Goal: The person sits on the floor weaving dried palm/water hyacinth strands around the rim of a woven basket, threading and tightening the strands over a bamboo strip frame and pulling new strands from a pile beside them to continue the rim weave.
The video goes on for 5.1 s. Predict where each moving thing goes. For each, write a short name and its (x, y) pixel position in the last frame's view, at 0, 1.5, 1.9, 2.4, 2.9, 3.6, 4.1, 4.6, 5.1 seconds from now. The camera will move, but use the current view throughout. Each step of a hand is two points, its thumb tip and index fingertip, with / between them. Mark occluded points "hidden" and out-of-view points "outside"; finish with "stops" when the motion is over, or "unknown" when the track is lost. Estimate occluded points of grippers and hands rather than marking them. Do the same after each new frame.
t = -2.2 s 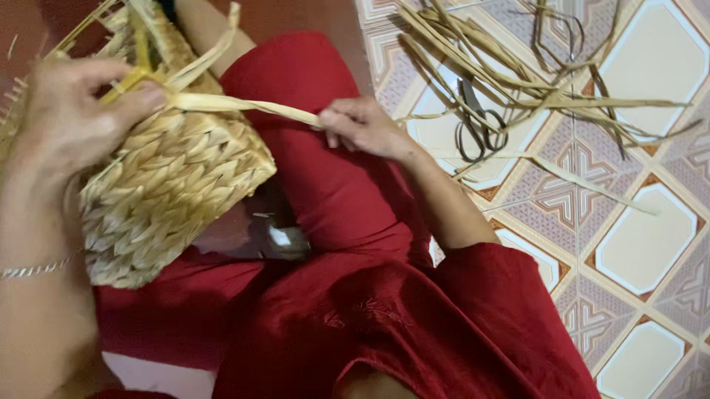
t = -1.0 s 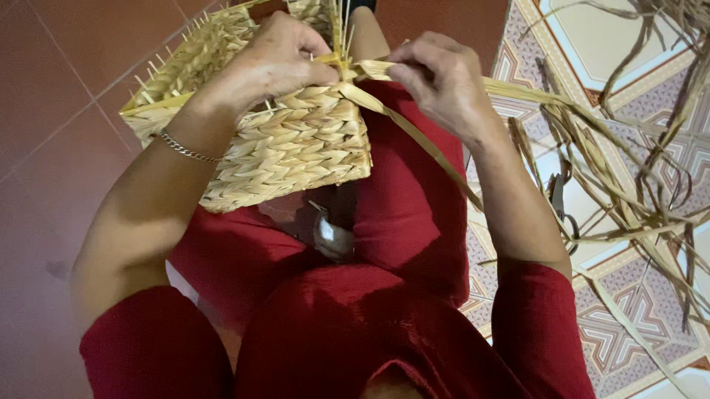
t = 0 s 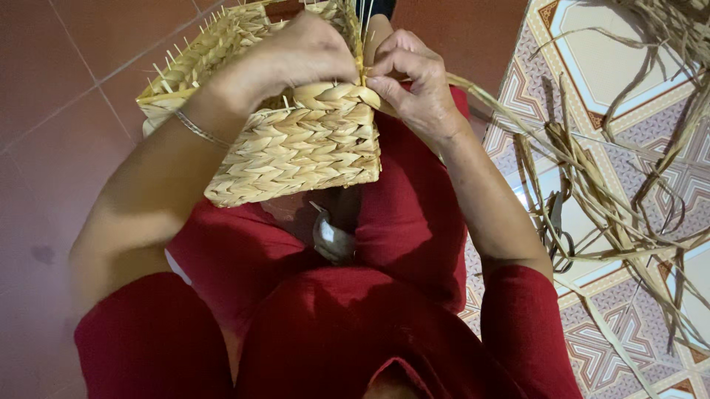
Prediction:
woven rectangular basket: (272, 120) (254, 118) (243, 129) (280, 165) (397, 135) (409, 140) (406, 132) stops
dried water hyacinth strand: hidden (397, 64) (322, 109) (313, 243) (336, 228) (326, 216) stops
dried water hyacinth strand: (477, 91) (390, 35) (320, 50) (349, 76) (428, 91) (390, 94) (405, 99) (494, 120) (466, 138)
left hand: (349, 78)/(337, 81) (293, 50)/(282, 61) (142, 113)/(146, 137) (106, 184)/(110, 181) (221, 124)/(221, 116) (265, 99)/(267, 69) (291, 121)/(310, 90) (292, 100)/(291, 94) (286, 101)/(274, 103)
right hand: (367, 83)/(372, 76) (426, 55)/(426, 62) (409, 49)/(414, 51) (492, 29)/(490, 41) (615, 89)/(616, 100) (393, 109)/(386, 86) (367, 98)/(373, 102) (380, 92)/(387, 93) (343, 113)/(371, 121)

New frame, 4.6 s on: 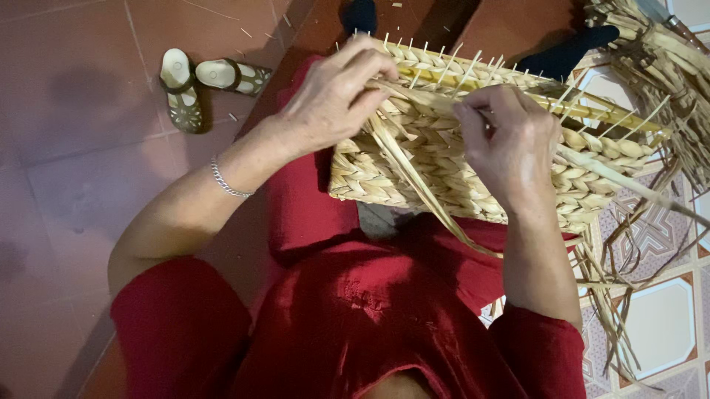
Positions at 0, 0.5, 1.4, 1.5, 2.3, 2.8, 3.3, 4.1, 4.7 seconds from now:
dried water hyacinth strand: (422, 188) (422, 188) (422, 130) (417, 124) (530, 161) (527, 159) (520, 177) (478, 139) hidden
dried water hyacinth strand: (560, 150) (531, 158) (555, 154) (555, 154) (555, 154) (555, 154) (555, 154) (555, 154) (464, 134)
left hand: (387, 84)/(392, 78) (381, 83)/(375, 81) (389, 81)/(399, 70) (387, 80)/(400, 74) (395, 124)/(417, 81) (387, 114)/(376, 116) (399, 80)/(396, 79) (400, 96)/(406, 76) (393, 111)/(408, 104)
right hand: (469, 102)/(475, 104) (425, 110)/(450, 123) (411, 134)/(409, 116) (419, 129)/(418, 113) (425, 89)/(428, 79) (422, 91)/(444, 92) (432, 110)/(445, 126) (483, 140)/(506, 140) (500, 147)/(511, 146)

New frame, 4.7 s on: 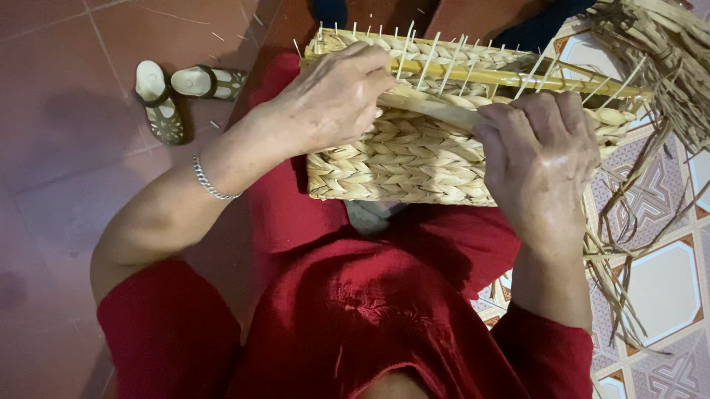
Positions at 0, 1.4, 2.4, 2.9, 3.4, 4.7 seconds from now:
woven rectangular basket: (457, 122) (452, 124) (395, 155) (349, 129) (416, 134) (478, 114)
dried water hyacinth strand: hidden (434, 150) (406, 216) (362, 208) (435, 205) (435, 131)
dried water hyacinth strand: (444, 113) (567, 72) (449, 173) (381, 149) (461, 153) (567, 117)
thin dried water hyacinth strand: hidden hidden hidden (569, 252) (629, 199) (595, 169)
left hand: (372, 97)/(386, 88) (386, 101)/(388, 92) (287, 95)/(293, 88) (218, 75)/(218, 63) (319, 82)/(320, 65) (386, 113)/(389, 108)
right hand: (480, 122)/(491, 120) (430, 88)/(452, 70) unknown

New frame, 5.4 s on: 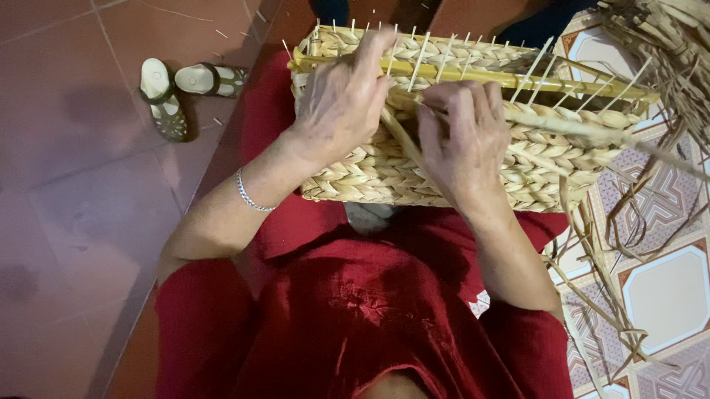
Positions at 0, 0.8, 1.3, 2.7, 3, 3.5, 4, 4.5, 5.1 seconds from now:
woven rectangular basket: (457, 122) (455, 119) (452, 120) (445, 127) (437, 132) (444, 129) stops
dried water hyacinth strand: (544, 122) (587, 151) (448, 81) (491, 117) (484, 125) (484, 125) (484, 125) (472, 129) (455, 134)
thin dried water hyacinth strand: (560, 177) (521, 174) (491, 171) (491, 171) (472, 168) (457, 114) (469, 93) (576, 116) (601, 115)
left hand: (383, 78)/(388, 43) (379, 106)/(423, 25) (416, 116)/(428, 69) (382, 67)/(410, 51) (402, 73)/(417, 69) (399, 130)/(436, 81) (430, 96)/(425, 82) (402, 114)/(395, 114) (415, 58)/(422, 46)
right hand: (430, 110)/(438, 101) (469, 127)/(474, 130) (483, 83)/(481, 79) (558, 138)/(596, 139) (442, 170)/(467, 143) (465, 99)/(469, 107) (470, 87)/(477, 85) (424, 90)/(454, 96) (457, 128)/(484, 121)

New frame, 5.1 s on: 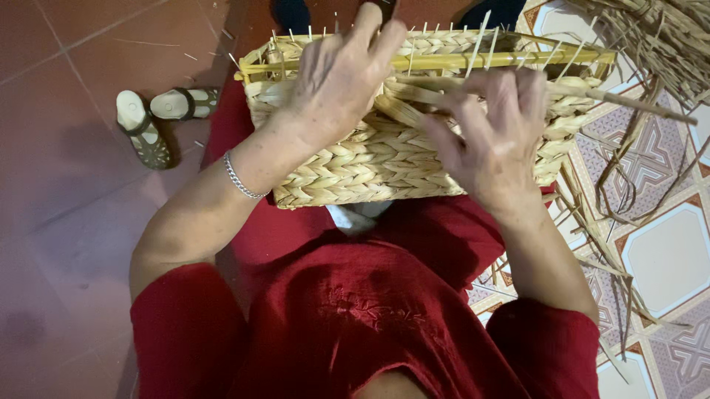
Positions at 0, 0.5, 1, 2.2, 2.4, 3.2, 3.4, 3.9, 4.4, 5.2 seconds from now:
woven rectangular basket: (416, 120) (418, 117) (417, 117) (411, 119) (412, 121) (410, 121) (413, 120) (412, 123) (409, 123) (410, 136)
dried water hyacinth strand: (427, 122) (451, 104) (490, 33) (548, 138) (547, 166) (521, 139) stops
thin dried water hyacinth strand: (555, 89) (555, 89) (555, 89) (555, 89) (555, 89) (555, 89) (456, 141) (459, 158) (431, 168) (413, 136)
left hand: (381, 52)/(384, 39) (383, 106)/(409, 87) (392, 74)/(389, 61) (396, 103)/(387, 107) (390, 77)/(397, 82) (401, 77)/(394, 60) (398, 82)/(389, 67) (401, 96)/(392, 93) (400, 105)/(398, 100) (377, 122)/(419, 116)
right hand: (429, 116)/(453, 105) (468, 105)/(481, 106) (431, 66)/(431, 55) (432, 79)/(456, 81) (439, 96)/(455, 106) (546, 152)/(575, 140) (468, 169)/(490, 143) (525, 199)/(516, 200) (444, 139)/(448, 134) (394, 158)/(413, 136)

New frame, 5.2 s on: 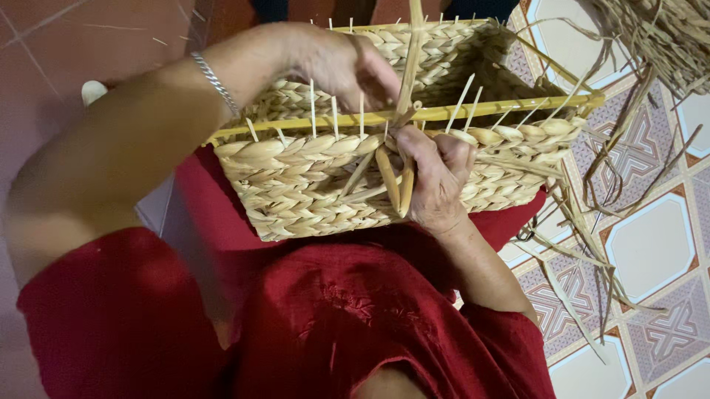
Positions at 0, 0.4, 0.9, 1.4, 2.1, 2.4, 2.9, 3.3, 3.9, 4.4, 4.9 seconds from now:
woven rectangular basket: (399, 133) (397, 135) (394, 133) (387, 127) (384, 137) (386, 137) (378, 136) (378, 134) (369, 144) (368, 141) (373, 126)
dried water hyacinth strand: (516, 166) (516, 166) (516, 166) (516, 166) (516, 166) (518, 173) (486, 168) (471, 166) stops
thin dried water hyacinth strand: (402, 139) (390, 131) (370, 93) (345, 70) (424, 63) hidden hidden hidden hidden hidden hidden
left hand: (365, 117)/(408, 110) (391, 120)/(395, 120) (323, 71)/(326, 58) (351, 50)/(342, 55) (387, 112)/(382, 115) (391, 114)/(371, 125) (382, 122)/(368, 127) (371, 112)/(358, 118) (369, 134)/(346, 135) (362, 127)/(347, 124) (380, 111)/(374, 104)
right hand: (383, 156)/(402, 136) (392, 167)/(407, 160) (378, 162)/(383, 153) (376, 155)/(382, 135) (365, 155)/(371, 134) (383, 165)/(394, 154) (443, 119)/(451, 114) (452, 116)/(461, 112) (512, 105)/(512, 92) (526, 89)/(511, 100) (545, 83)/(529, 61)

